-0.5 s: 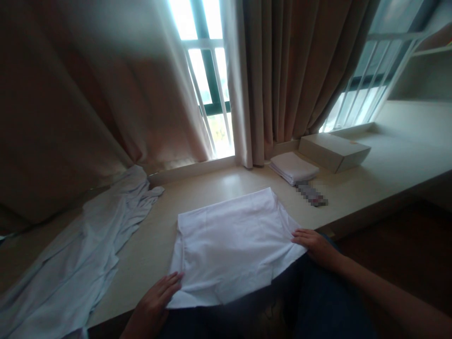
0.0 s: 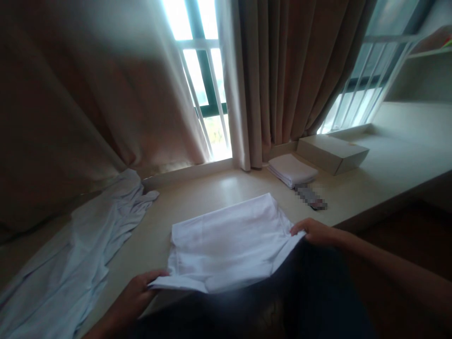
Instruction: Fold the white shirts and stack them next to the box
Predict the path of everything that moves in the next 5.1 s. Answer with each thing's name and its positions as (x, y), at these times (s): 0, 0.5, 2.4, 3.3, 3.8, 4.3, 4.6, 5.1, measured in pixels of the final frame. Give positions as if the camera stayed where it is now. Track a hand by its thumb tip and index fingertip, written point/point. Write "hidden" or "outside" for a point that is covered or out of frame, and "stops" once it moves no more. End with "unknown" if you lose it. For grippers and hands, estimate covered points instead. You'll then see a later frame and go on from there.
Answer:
white shirt: (227, 243) (226, 229) (225, 229) (225, 228) (226, 228) (224, 229) (226, 234) (230, 246)
left hand: (164, 286)/(170, 280) (181, 233)/(183, 237) (170, 256)/(166, 254) (229, 236)/(224, 221) (200, 236)/(186, 229) (197, 239)/(183, 232) (198, 247)/(180, 239) (197, 259)/(178, 248)
right hand: (305, 237)/(296, 239) (273, 203)/(272, 202) (275, 207)/(275, 203) (240, 221)/(240, 209) (254, 210)/(254, 200) (254, 210)/(254, 200) (257, 216)/(258, 204) (264, 220)/(276, 206)

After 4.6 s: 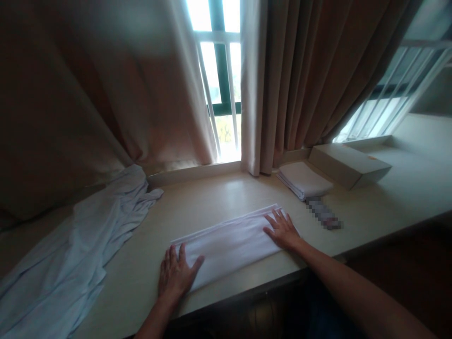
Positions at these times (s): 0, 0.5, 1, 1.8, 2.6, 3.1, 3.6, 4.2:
white shirt: (231, 246) (235, 260) (235, 252) (235, 248) (235, 251) (233, 246) (237, 245) (231, 247)
left hand: (200, 257)/(181, 246) (198, 270)/(179, 256) (201, 258)/(185, 245) (202, 257)/(187, 244) (201, 257)/(186, 244) (201, 252)/(187, 240) stops
right hand: (265, 229)/(266, 215) (273, 235)/(286, 220) (272, 230)/(285, 216) (273, 230)/(286, 217) (272, 229)/(285, 216) (271, 225)/(283, 213) (207, 260)/(211, 239) (250, 230)/(248, 218)

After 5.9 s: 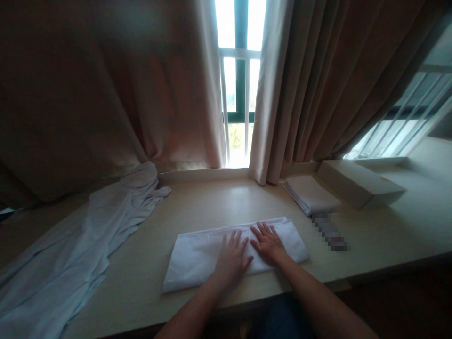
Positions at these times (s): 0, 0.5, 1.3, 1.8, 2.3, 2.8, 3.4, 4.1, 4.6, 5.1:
left hand: (249, 256)/(247, 238) (254, 255)/(250, 236) (232, 244)/(226, 230) (231, 245)/(225, 230) unknown

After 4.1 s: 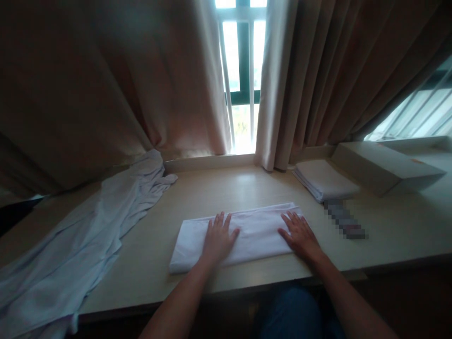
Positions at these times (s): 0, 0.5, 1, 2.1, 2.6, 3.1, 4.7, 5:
white shirt: (242, 236) (240, 241) (238, 239) (238, 241) (238, 240) (242, 239) (252, 233) (244, 234)
left hand: (237, 230)/(230, 215) (193, 256)/(190, 237) (192, 258)/(191, 239) (185, 227)/(181, 232) (183, 224)/(177, 225) (257, 241)/(257, 224) (271, 232)/(268, 216) unknown

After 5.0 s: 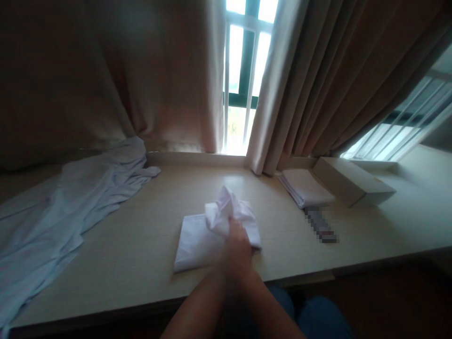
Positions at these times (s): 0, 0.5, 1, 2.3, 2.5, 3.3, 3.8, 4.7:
white shirt: (231, 235) (215, 237) (208, 236) (207, 239) (208, 239) (216, 242) stops

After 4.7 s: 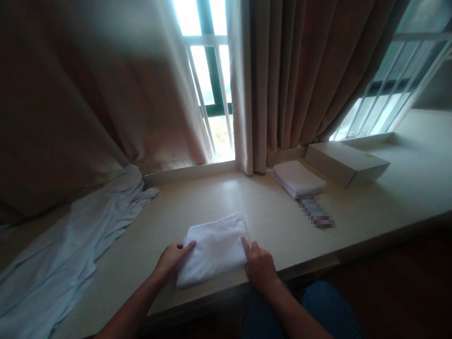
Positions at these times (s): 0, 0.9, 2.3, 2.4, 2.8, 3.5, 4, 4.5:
left hand: (194, 243)/(187, 253) (193, 244)/(191, 230) (212, 262)/(208, 240) (212, 262)/(207, 240) unknown
right hand: (254, 261)/(243, 237) (252, 258)/(236, 247) (222, 237)/(233, 219) (222, 238)/(233, 219) (224, 232)/(239, 216) (224, 231)/(237, 216) (223, 232)/(234, 216) (223, 233)/(232, 217)

